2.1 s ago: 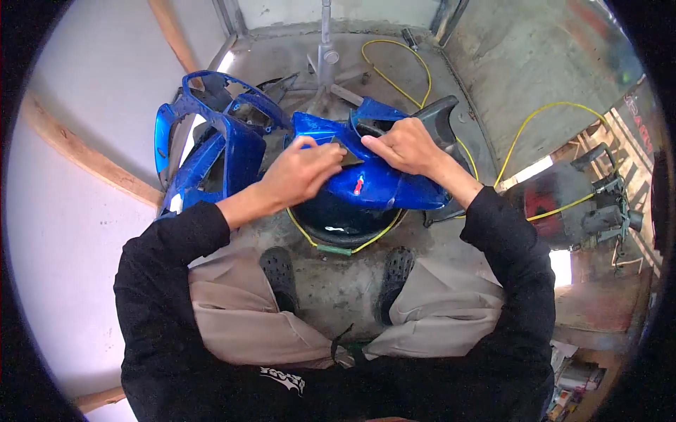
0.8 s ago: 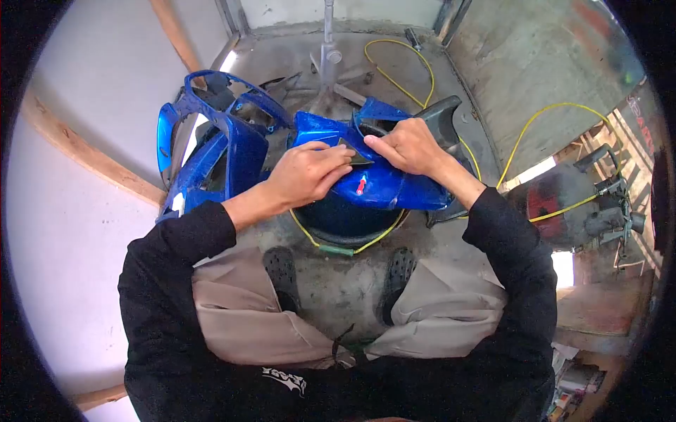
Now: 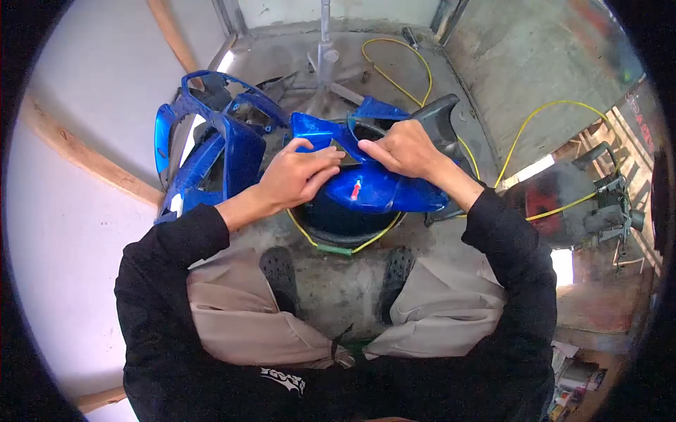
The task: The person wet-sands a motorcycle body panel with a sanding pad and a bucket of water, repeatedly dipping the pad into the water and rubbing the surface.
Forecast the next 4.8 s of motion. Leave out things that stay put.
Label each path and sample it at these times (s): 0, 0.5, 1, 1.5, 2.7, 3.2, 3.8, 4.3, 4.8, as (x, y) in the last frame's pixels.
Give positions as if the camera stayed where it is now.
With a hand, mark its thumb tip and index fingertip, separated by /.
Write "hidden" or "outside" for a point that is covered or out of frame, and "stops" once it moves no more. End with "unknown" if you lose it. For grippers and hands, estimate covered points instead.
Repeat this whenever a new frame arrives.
olive-grey sanding pad: (342, 156) (349, 163) (367, 202) (367, 192) (364, 178) (364, 192) (361, 169) (367, 184) (375, 199)
left hand: (337, 190)/(348, 173) (342, 187)/(347, 171) (349, 203)/(358, 189) (356, 211)/(364, 200) (343, 184)/(355, 175) (349, 205)/(351, 200) (349, 183)/(348, 174) (350, 196)/(353, 191) (346, 208)/(361, 203)

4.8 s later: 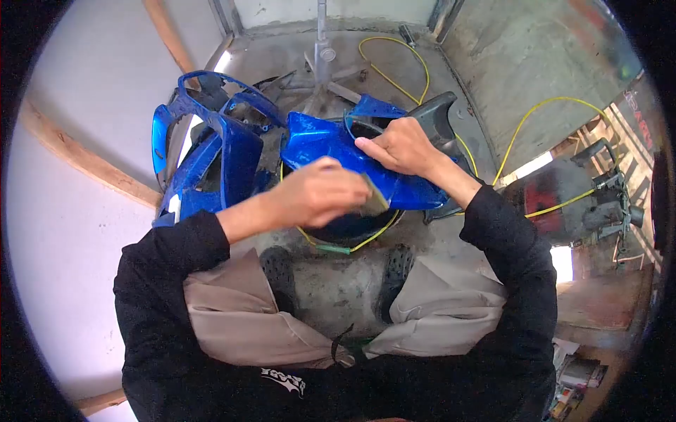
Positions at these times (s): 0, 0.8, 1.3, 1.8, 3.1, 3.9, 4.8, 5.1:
olive-grey sanding pad: (373, 197) (370, 184) (369, 205) (358, 168) (345, 150) (353, 157) (372, 161) (368, 178)
left hand: (344, 207)/(359, 201) (344, 186)/(364, 170) (350, 212)/(365, 206) (344, 186)/(352, 172) (333, 162)/(339, 151) (336, 171)/(347, 156) (360, 177)/(365, 163) (351, 192)/(358, 176)

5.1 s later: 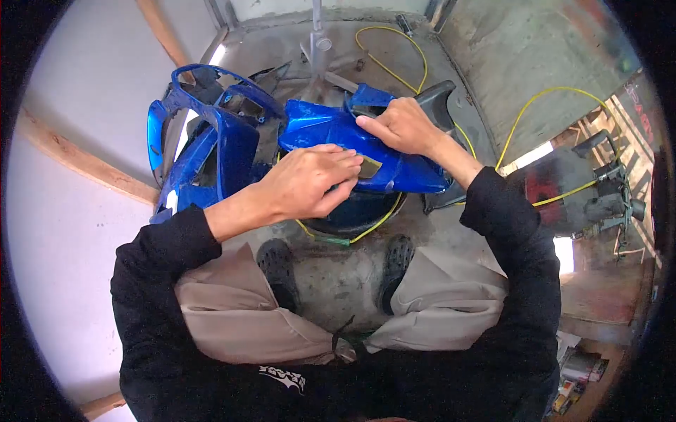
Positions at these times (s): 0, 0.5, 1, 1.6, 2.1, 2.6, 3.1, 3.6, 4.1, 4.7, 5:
olive-grey sanding pad: (367, 168) (373, 157) (376, 166) (375, 172) (373, 166) (364, 152) (366, 160) (360, 163) (367, 157) (366, 155) (361, 165)
left hand: (348, 182)/(356, 166) (359, 175)/(362, 158) (365, 178)/(364, 166) (358, 188)/(357, 172) (362, 184)/(355, 176) (350, 173)/(353, 161) (348, 181)/(353, 168) (348, 180)/(350, 168) (353, 172)/(355, 158) (355, 169)/(354, 160) (348, 181)/(344, 173)

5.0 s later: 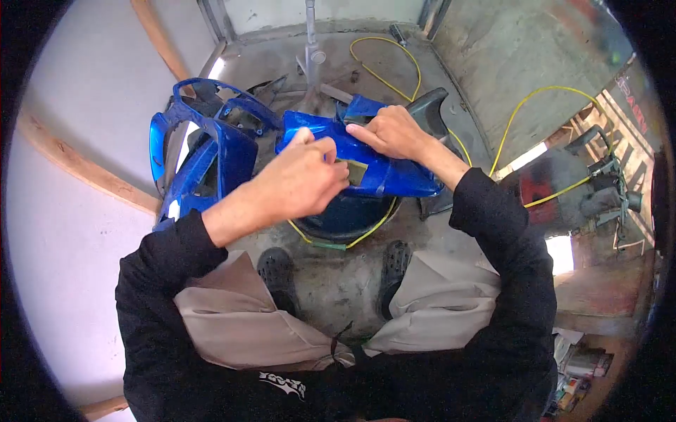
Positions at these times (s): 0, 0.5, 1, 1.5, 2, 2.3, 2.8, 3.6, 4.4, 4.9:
blue motorcycle panel with red sticker: (358, 154) (358, 156) (357, 154) (356, 155) (356, 157) (357, 157) (358, 154) (358, 154) (358, 145) (362, 135)
olive-grey sanding pad: (353, 172) (353, 156) (354, 174) (353, 158) (355, 165) (359, 174) (354, 162) (321, 140) (277, 162) (316, 193)
left hand: (341, 187)/(337, 180) (333, 168)/(341, 157) (331, 188)/(348, 176) (337, 170)/(344, 159) (337, 180)/(346, 167) (342, 188)/(353, 175) (333, 176)/(348, 164) (310, 143)/(310, 143) (273, 158)/(279, 158) (309, 190)/(315, 184)
right hand: (350, 131)/(377, 140) (349, 132)/(377, 141) (349, 132)/(378, 141) (348, 134)/(374, 143) (350, 136)/(378, 144) (349, 135)/(378, 143) (352, 131)/(379, 140) (352, 132)/(380, 142) (356, 135)/(380, 134) (365, 117)/(386, 122)

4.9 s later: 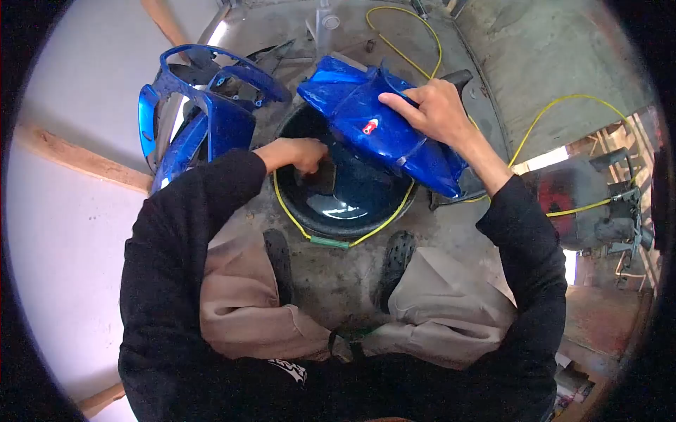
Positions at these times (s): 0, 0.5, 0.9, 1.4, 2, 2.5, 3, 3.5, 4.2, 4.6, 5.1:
blue motorcycle panel with red sticker: (380, 121) (381, 120) (377, 128) (379, 127) (378, 130) (377, 128) (379, 131) (377, 134) (381, 131) (378, 132) (375, 138)
olive-grey sanding pad: (319, 175) (322, 169) (314, 176) (322, 180) (334, 187) (301, 166) (338, 82) (359, 99) (381, 177) (296, 169) hidden
left hand: (312, 171)/(318, 165) (319, 168)/(323, 165) (315, 169)/(330, 154) (319, 164)/(329, 153) (336, 176)/(343, 172) (303, 170)/(317, 167) (340, 77)/(355, 71) (353, 92)/(374, 88) (349, 173)/(376, 174) (296, 164)/(299, 163) (333, 171)/(345, 163)
right hand: (386, 100)/(410, 107) (383, 101)/(409, 109) (379, 112)/(399, 117) (381, 108)/(394, 118) (381, 111)/(393, 120) (382, 103)/(411, 119) (388, 102)/(409, 115) (387, 105)/(402, 116) (383, 103)/(401, 119) (380, 108)/(402, 123) (373, 119)/(393, 129)

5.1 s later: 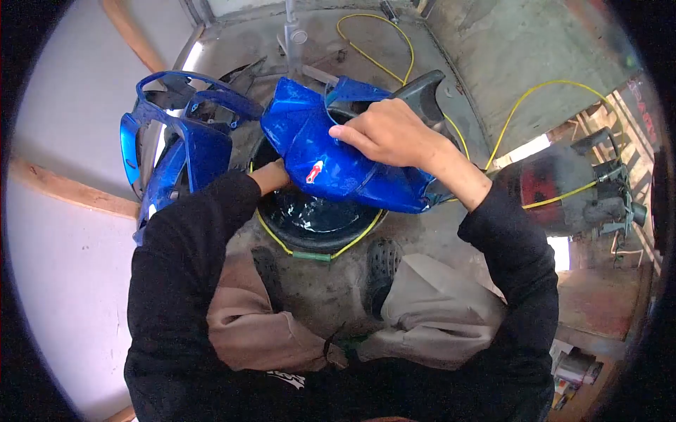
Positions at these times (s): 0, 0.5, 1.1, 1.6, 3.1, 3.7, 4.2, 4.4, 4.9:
olive-grey sanding pad: hidden hidden hidden (296, 187) (272, 190) (290, 194) (299, 196) (290, 187) (292, 160)
left hand: (312, 185)/(323, 175) (316, 195)/(326, 186) (314, 193)/(323, 183) (294, 192)/(303, 186) (267, 190)/(282, 187) (308, 184)/(313, 180) (306, 188)/(309, 186) (296, 188)/(298, 190) (284, 167)/(288, 169)
right hand: (335, 133)/(359, 141) (336, 132)/(364, 142) (337, 128)/(360, 138) (339, 125)/(364, 135) (339, 124)/(364, 134) (339, 123)/(362, 134) (338, 128)/(364, 136) (340, 125)/(365, 134) (345, 115)/(368, 127)

